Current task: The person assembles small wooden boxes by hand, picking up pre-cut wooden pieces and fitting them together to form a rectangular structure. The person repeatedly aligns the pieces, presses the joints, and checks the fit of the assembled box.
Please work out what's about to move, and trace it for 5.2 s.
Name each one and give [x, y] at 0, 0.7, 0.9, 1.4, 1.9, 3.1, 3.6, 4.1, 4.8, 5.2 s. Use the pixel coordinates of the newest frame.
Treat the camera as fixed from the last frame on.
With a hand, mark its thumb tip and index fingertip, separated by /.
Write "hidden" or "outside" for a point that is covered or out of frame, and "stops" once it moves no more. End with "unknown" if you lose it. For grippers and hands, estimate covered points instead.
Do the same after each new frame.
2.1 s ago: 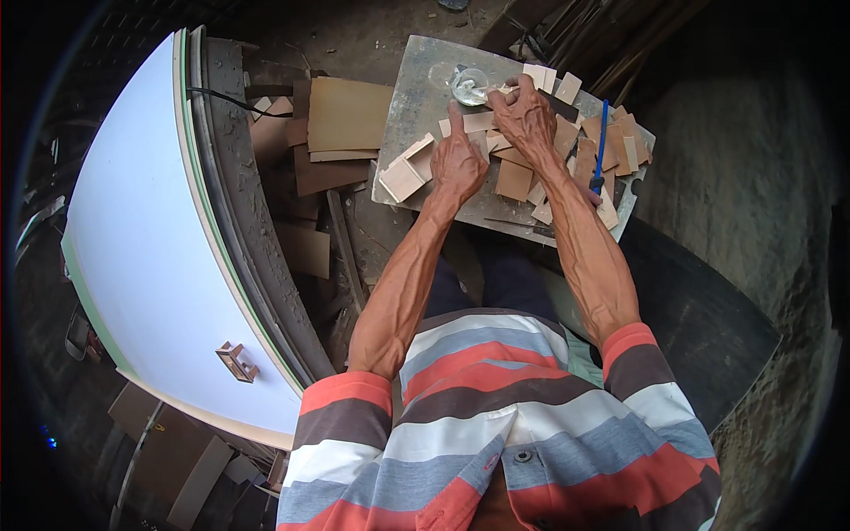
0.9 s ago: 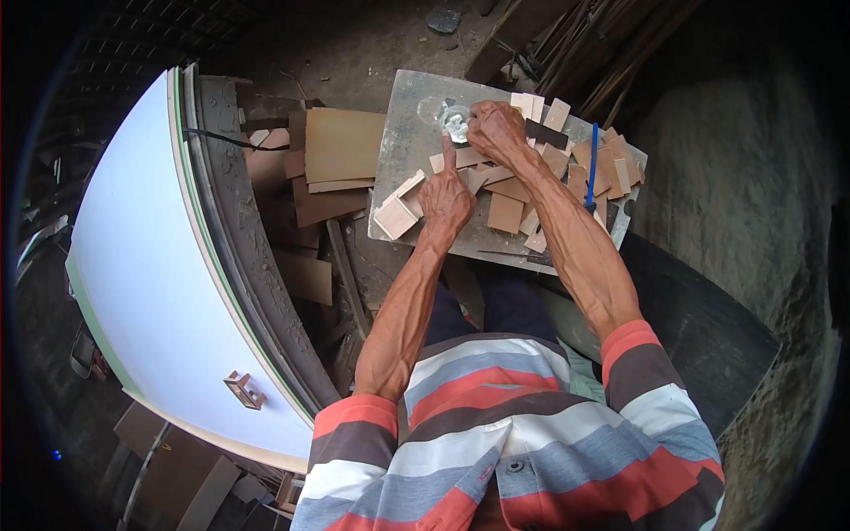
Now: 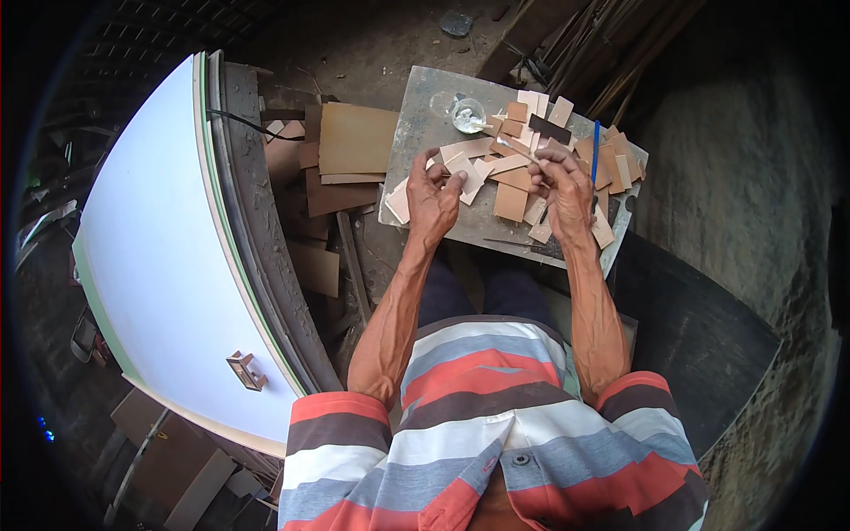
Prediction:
thin wooden glue stick: [515, 149] [518, 155] [528, 160] [533, 205] [556, 202] [536, 231] [529, 234] [525, 240] [515, 240] [531, 225]
small rectangular wooden panel: [440, 181] [451, 198] [454, 202] [466, 220] [494, 240] [511, 215] [507, 224] [504, 223] [501, 220] [500, 231]
left hand: [462, 176]/[436, 148] [480, 214]/[466, 171] [488, 222]/[483, 182] [483, 227]/[454, 176] [503, 244]/[500, 233] [506, 228]/[501, 227] [504, 231]/[501, 229] [500, 232]/[497, 230] [496, 226]/[493, 225] [494, 220]/[501, 229]
right hand: [545, 162]/[535, 159] [535, 171]/[530, 179] [548, 178]/[545, 184] [552, 226]/[549, 226] [551, 226]/[560, 220] [545, 254]/[542, 248] [544, 257]/[541, 252] [536, 263]/[534, 257] [531, 259]/[527, 250] [540, 249]/[541, 236]

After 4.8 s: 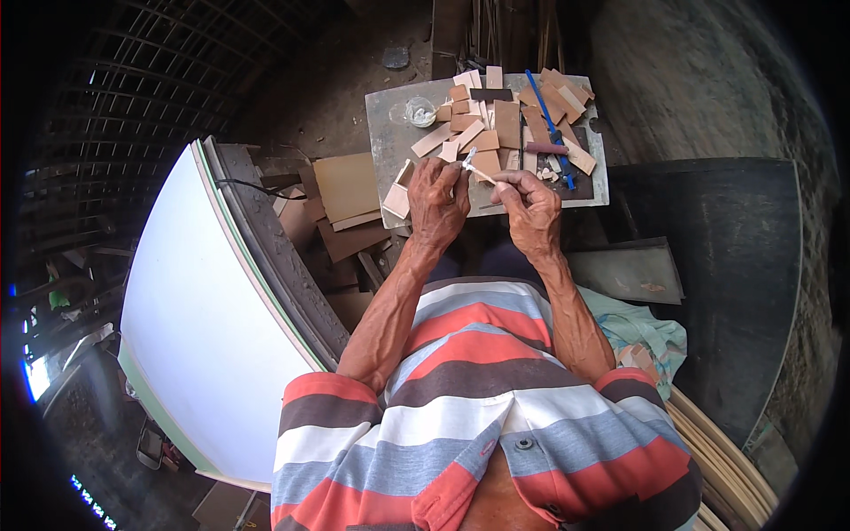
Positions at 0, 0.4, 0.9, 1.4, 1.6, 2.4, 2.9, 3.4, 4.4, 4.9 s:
thin wooden glue stick: [482, 174] [492, 158] [491, 154] [489, 148] [489, 151] [495, 166] [499, 145] [498, 168] [468, 121] [424, 107]
small rectangular wooden panel: [465, 165] [466, 172] [465, 173] [466, 170] [467, 168] [469, 159] [481, 164] [471, 155] [460, 177] [417, 205]
left hand: [464, 172]/[460, 171] [456, 163]/[468, 171] [452, 164]/[468, 165] [453, 160]/[470, 162] [451, 158]/[469, 160] [456, 152]/[469, 153] [467, 157]/[485, 153] [457, 150]/[470, 151] [448, 177]/[456, 173] [414, 212]/[418, 210]
right hand: [503, 183]/[498, 179] [509, 174]/[505, 164] [507, 167]/[503, 159] [509, 160]/[502, 152] [510, 160]/[501, 155] [521, 173]/[515, 166] [522, 155]/[514, 147] [524, 171]/[515, 165] [485, 123]/[483, 122] [423, 97]/[425, 83]

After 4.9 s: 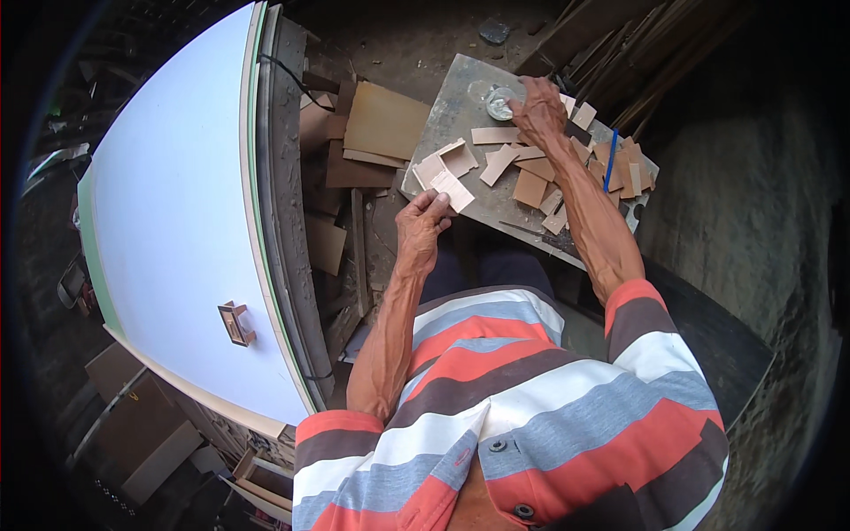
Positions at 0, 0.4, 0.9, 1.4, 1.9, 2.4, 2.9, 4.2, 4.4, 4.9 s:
small rectangular wooden panel: [452, 191] [468, 189] [475, 203] [502, 176] [463, 169] [460, 173] [459, 174] [464, 171] stops
left hand: [446, 197]/[449, 196] [459, 189]/[467, 182] [465, 199]/[471, 187] [443, 181]/[398, 168] [454, 188]/[427, 148] [455, 182]/[430, 151] [453, 184]/[432, 153] [454, 183]/[432, 152] [454, 183]/[431, 152] [446, 190]/[419, 150]
right hand: [515, 93]/[524, 82] [484, 183]/[474, 189] [489, 198]/[474, 191] [511, 185]/[508, 178] [478, 167]/[472, 163] [475, 172]/[468, 169] [476, 172]/[466, 167] [483, 170]/[477, 166] [482, 167]/[476, 165] [498, 169]/[501, 156]

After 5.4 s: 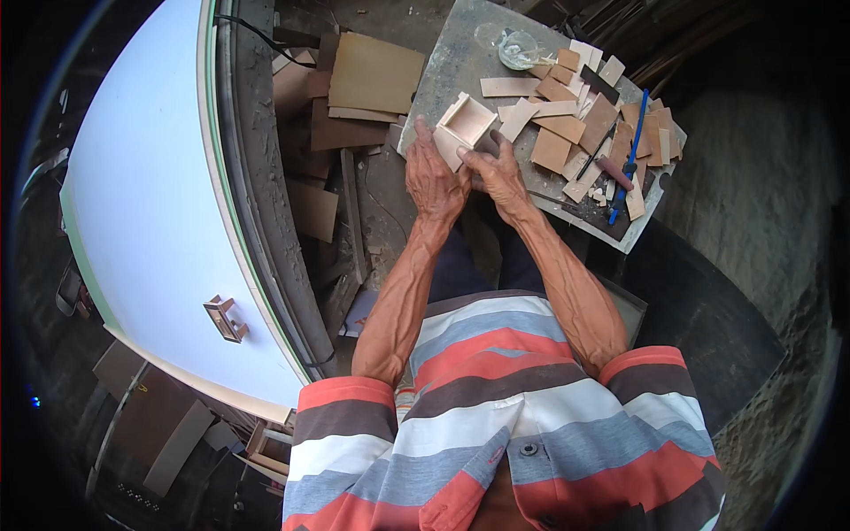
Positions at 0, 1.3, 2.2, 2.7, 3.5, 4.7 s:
small rectangular wooden panel: [483, 131] [596, 233] [625, 253] [620, 299] stops
partly assembled wooden box: [461, 130] [557, 236] [591, 258] [591, 291] stops
left hand: [465, 158]/[417, 118] [564, 203]/[575, 193] [594, 247]/[604, 221] [604, 277]/[609, 267] [608, 290]/[599, 283] [599, 280]/[597, 268]
right hand: [462, 152]/[496, 137] [556, 278]/[609, 232] [591, 292]/[630, 249] [664, 282]/[659, 264] [628, 269]/[630, 260] [633, 265]/[627, 261]

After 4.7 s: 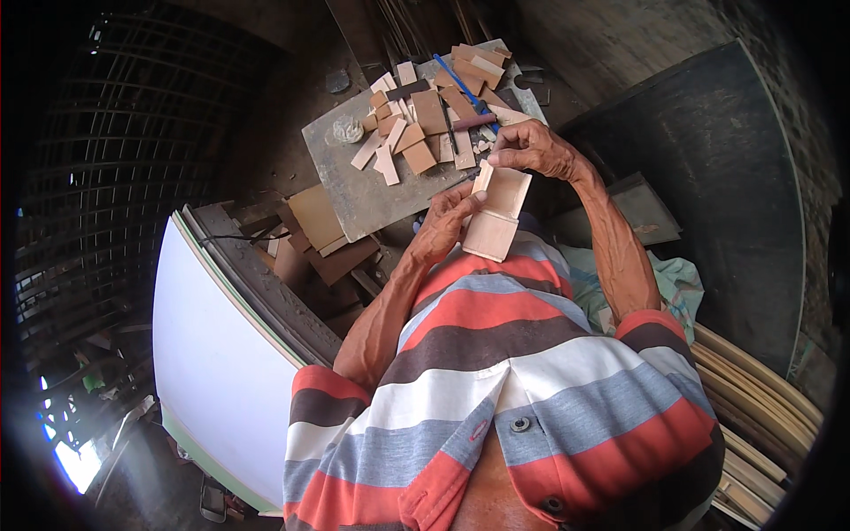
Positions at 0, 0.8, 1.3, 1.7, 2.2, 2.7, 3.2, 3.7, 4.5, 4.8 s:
small rectangular wooden panel: [523, 196] [504, 185] [493, 187] [489, 190] [482, 179] [446, 175] [392, 208] [365, 220] [372, 219] [391, 208]
partly assembled wooden box: [497, 212] [479, 198] [466, 198] [464, 201] [461, 191] [431, 194] [384, 229] [355, 242] [361, 241] [376, 231]
notched pale wooden panel: [385, 166] [385, 166] [385, 166] [385, 166] [385, 166] [385, 166] [385, 166] [385, 166] [374, 163] [366, 184]
left hand: [482, 196]/[494, 191] [481, 218]/[478, 170] [466, 225]/[465, 171] [459, 223]/[462, 171] [459, 210]/[457, 166] [434, 206]/[429, 175] [387, 236]/[378, 212] [360, 251]/[353, 226] [364, 252]/[354, 222] [377, 239]/[365, 209]
right hand: [493, 161]/[499, 163] [523, 158]/[514, 151] [528, 125]/[482, 148] [512, 122]/[463, 138] [538, 122]/[486, 132] [508, 142]/[519, 156] [407, 161]/[413, 157] [396, 173]/[404, 167] [374, 171]/[379, 165] [379, 179]/[382, 181]

